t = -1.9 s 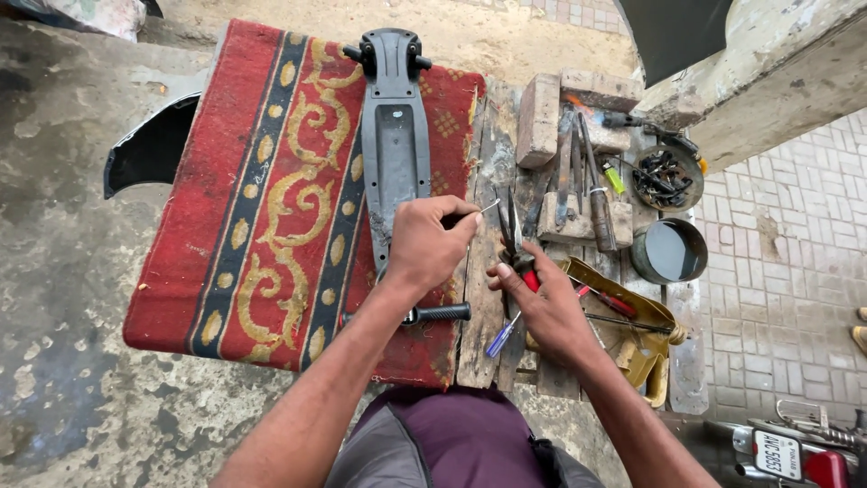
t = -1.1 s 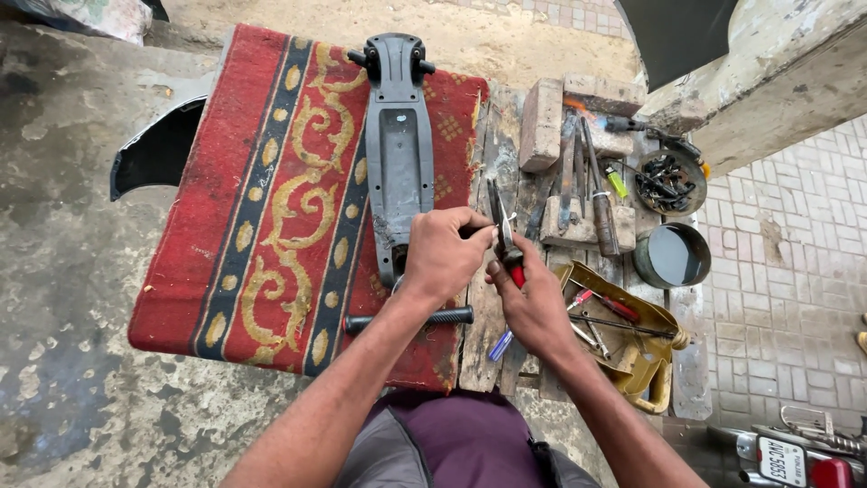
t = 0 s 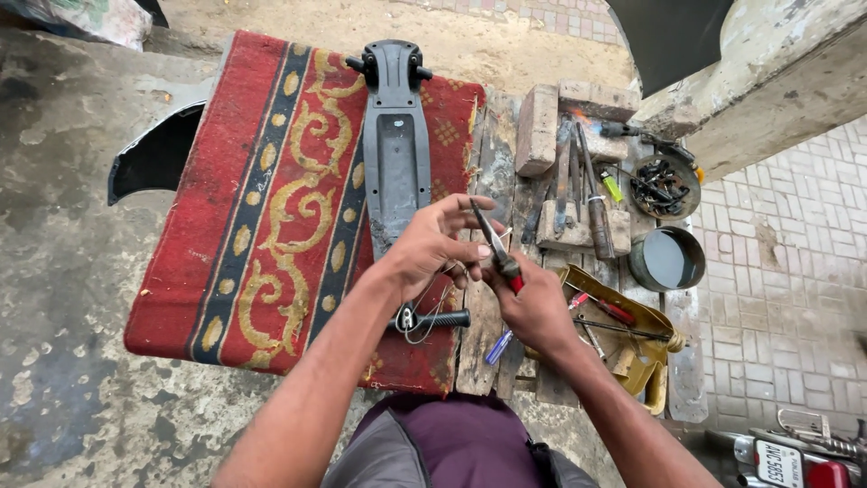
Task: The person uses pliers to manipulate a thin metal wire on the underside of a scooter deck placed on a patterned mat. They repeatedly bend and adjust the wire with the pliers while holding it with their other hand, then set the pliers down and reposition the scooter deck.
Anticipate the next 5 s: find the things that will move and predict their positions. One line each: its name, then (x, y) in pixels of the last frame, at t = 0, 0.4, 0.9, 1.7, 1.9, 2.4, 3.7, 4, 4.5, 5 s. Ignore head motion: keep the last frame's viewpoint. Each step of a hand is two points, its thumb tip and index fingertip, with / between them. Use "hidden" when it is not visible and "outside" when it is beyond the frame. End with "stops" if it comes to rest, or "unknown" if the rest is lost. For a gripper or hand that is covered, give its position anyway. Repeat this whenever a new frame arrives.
red-handled needle-nose pliers: (504, 262) (501, 266) (507, 263) (504, 256) (509, 254) (519, 260) (523, 265) (528, 255) stops
thin metal wire: (436, 304) (434, 302) (427, 273) (438, 266) (438, 271) (485, 207) (494, 202) (491, 196) (489, 192) (457, 266)
left hand: (489, 254)/(490, 214) (484, 256)/(503, 232) (467, 234)/(476, 210) (469, 214)/(478, 201) (482, 214)/(485, 200) (490, 207)/(491, 201) (497, 199)/(498, 203) (491, 196)/(489, 200) (495, 199)/(495, 199) (496, 207)/(497, 205)
right hand: (480, 279)/(492, 281) (474, 281)/(492, 285) (488, 281)/(498, 261) (501, 262)/(475, 274) (515, 256)/(472, 268) (535, 261)/(485, 276) (557, 251)/(495, 289) (510, 274)/(520, 250) (512, 266)/(525, 229) (512, 265)/(526, 237)

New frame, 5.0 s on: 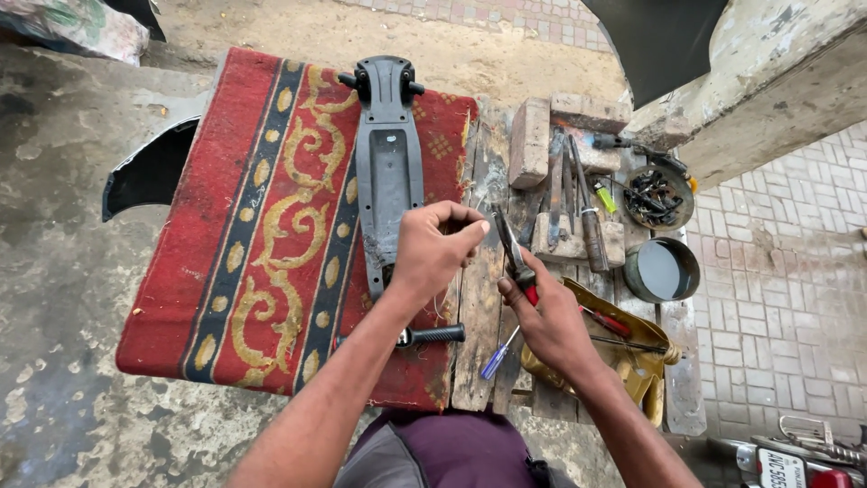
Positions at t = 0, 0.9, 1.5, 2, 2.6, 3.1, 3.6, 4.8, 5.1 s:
red-handled needle-nose pliers: (520, 272) (602, 241) (598, 171) (599, 162) (572, 211) (546, 246) (524, 262) (532, 268) (535, 275)
thin metal wire: (446, 285) (540, 241) (567, 198) (570, 207) (525, 220) (511, 206) (488, 215) (491, 222) (493, 227)
left hand: (484, 225)/(485, 223) (557, 206)/(559, 193) (576, 162)/(576, 149) (583, 175)/(583, 165) (546, 187)/(544, 167) (510, 214)/(512, 203) (486, 220)/(493, 213) (492, 225)/(494, 223) (493, 232)/(495, 229)
right hand: (502, 282)/(516, 253) (578, 253)/(587, 236) (606, 186)/(599, 181) (606, 182)/(600, 169) (560, 223)/(562, 230) (536, 262)/(526, 261) (511, 275)/(524, 249) (531, 290)/(543, 242) (512, 288)/(526, 255)

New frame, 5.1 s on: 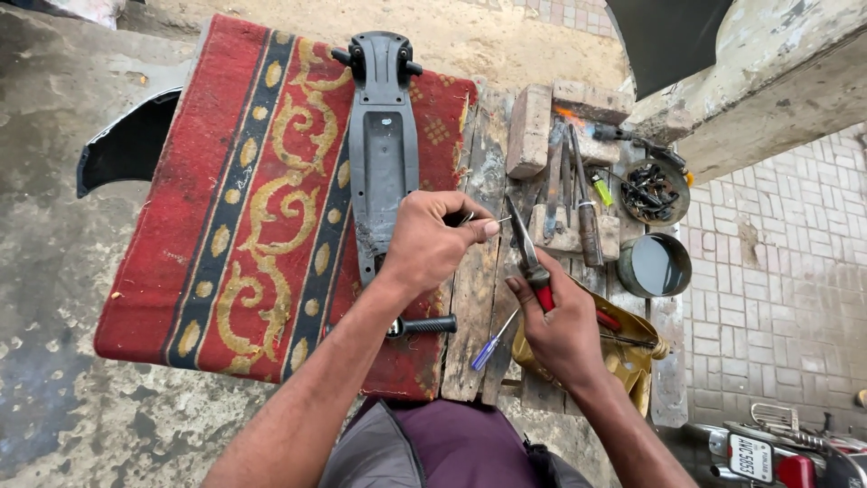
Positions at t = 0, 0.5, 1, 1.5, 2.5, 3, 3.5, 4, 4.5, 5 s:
red-handled needle-nose pliers: (534, 271) (529, 267) (527, 267) (522, 254) (519, 254) (514, 262) (528, 257) (531, 251) (533, 266) (535, 257)
thin metal wire: (494, 222) (494, 218) (503, 237) (497, 229) (486, 230) (455, 246) (467, 209) (483, 212) (481, 206) (472, 209)
left hand: (495, 227)/(497, 224) (490, 223)/(492, 218) (497, 244)/(503, 239) (507, 238)/(507, 241) (507, 255)/(527, 218) (487, 238)/(520, 199) (479, 220)/(490, 204) (486, 223)/(503, 231) (501, 202)/(501, 194) (489, 201)/(481, 203)
right hand: (510, 284)/(526, 250) (511, 280)/(527, 256) (514, 283)/(523, 256) (509, 269)/(517, 233) (495, 263)/(508, 273) (498, 275)/(499, 254) (501, 268)/(518, 293) (509, 261)/(519, 287) (555, 265)/(500, 282) (516, 266)/(498, 263)

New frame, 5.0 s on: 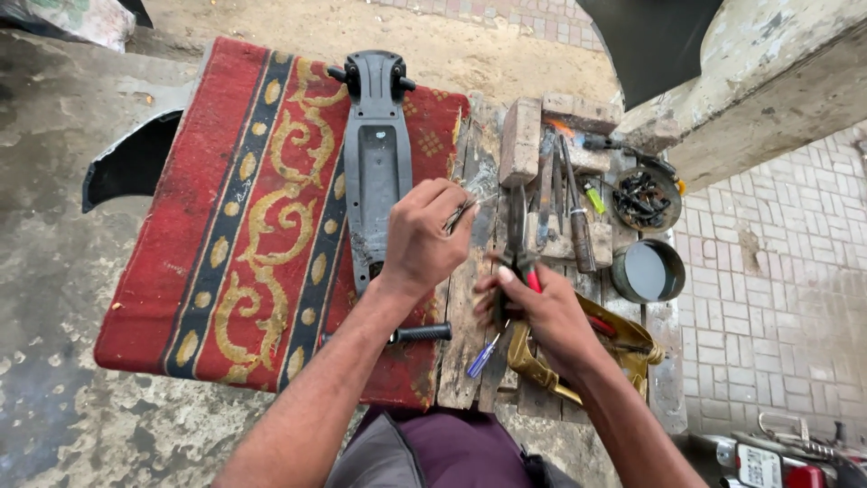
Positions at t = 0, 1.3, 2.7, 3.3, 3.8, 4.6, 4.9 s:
red-handled needle-nose pliers: (520, 260) (517, 256) (549, 259) (604, 228) (590, 170) (593, 180) (560, 223)
thin metal wire: (458, 214) (462, 215) (501, 196) (531, 173) (556, 139) (542, 152) (519, 178)
left hand: (475, 207)/(467, 208) (473, 200)/(470, 205) (527, 210)/(522, 206) (552, 170)/(550, 166) (569, 116)/(572, 115) (558, 156)/(560, 145) (538, 191)/(538, 183)
right hand: (502, 269)/(485, 267) (499, 273)/(502, 259) (529, 274)/(533, 253) (588, 244)/(597, 229) (604, 191)/(598, 180) (577, 198)/(583, 196) (557, 240)/(555, 217)

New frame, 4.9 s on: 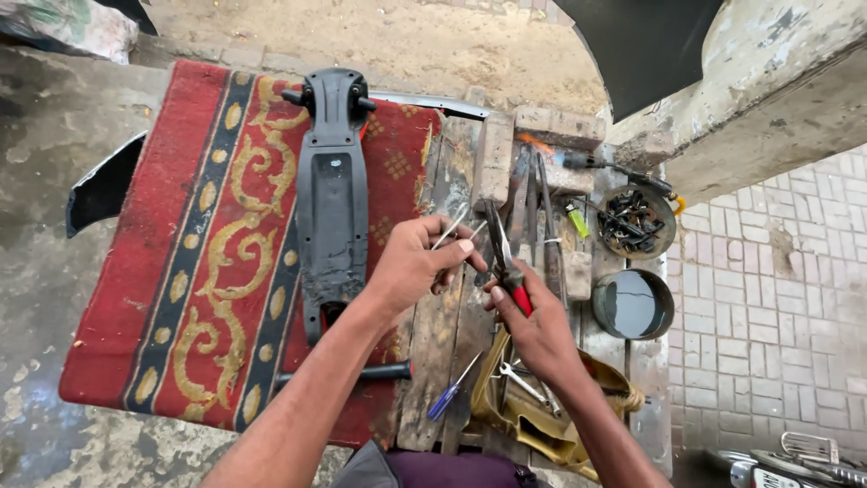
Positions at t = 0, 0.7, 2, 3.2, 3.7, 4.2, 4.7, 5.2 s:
red-handled needle-nose pliers: (508, 274) (465, 320) (437, 329) (456, 323) (445, 332) (451, 323) stops
thin metal wire: (450, 233) (361, 275) (383, 283) (400, 278) (400, 279) (394, 279) (400, 278) (401, 281)
left hand: (469, 248)/(472, 238) (339, 239)/(342, 242) (379, 284)/(381, 279) (398, 276)/(400, 275) (395, 280)/(400, 278) (399, 279)/(403, 281) (402, 282)/(406, 286) (404, 283)/(410, 291)
right hand: (502, 295)/(505, 266) (446, 334)/(463, 309) (426, 345)/(425, 323) (427, 337)/(451, 296) (428, 345)/(431, 320) (432, 338)/(436, 318) (436, 334)/(454, 312) (441, 338)/(457, 310)

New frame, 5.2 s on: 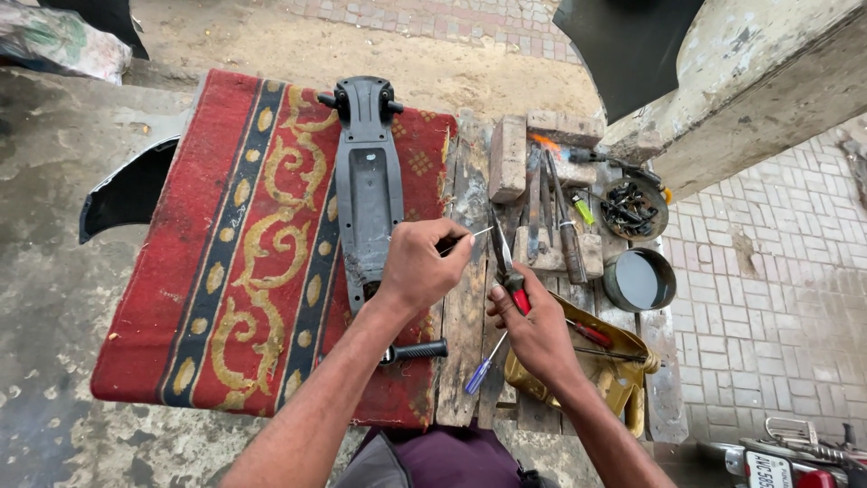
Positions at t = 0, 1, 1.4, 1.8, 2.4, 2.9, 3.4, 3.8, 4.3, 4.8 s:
thin metal wire: (469, 236) (495, 252) (456, 286) (450, 281) (465, 239) (460, 233) (455, 231) (467, 235) stops
left hand: (471, 238)/(477, 245) (488, 256)/(494, 251) (479, 277)/(499, 254) (474, 275)/(504, 249) (464, 250)/(478, 229) (451, 232)/(476, 233) (458, 237)/(470, 224) (475, 237)/(479, 226) (470, 230)/(468, 232) (465, 229)/(465, 234)
right hand: (500, 290)/(507, 270) (487, 281)/(489, 296) (467, 303)/(483, 311) (469, 294)/(476, 304) (483, 292)/(502, 314) (489, 280)/(461, 308) (521, 274)/(477, 302) (521, 283)/(472, 315) (480, 293)/(500, 273) (484, 279)/(476, 312)

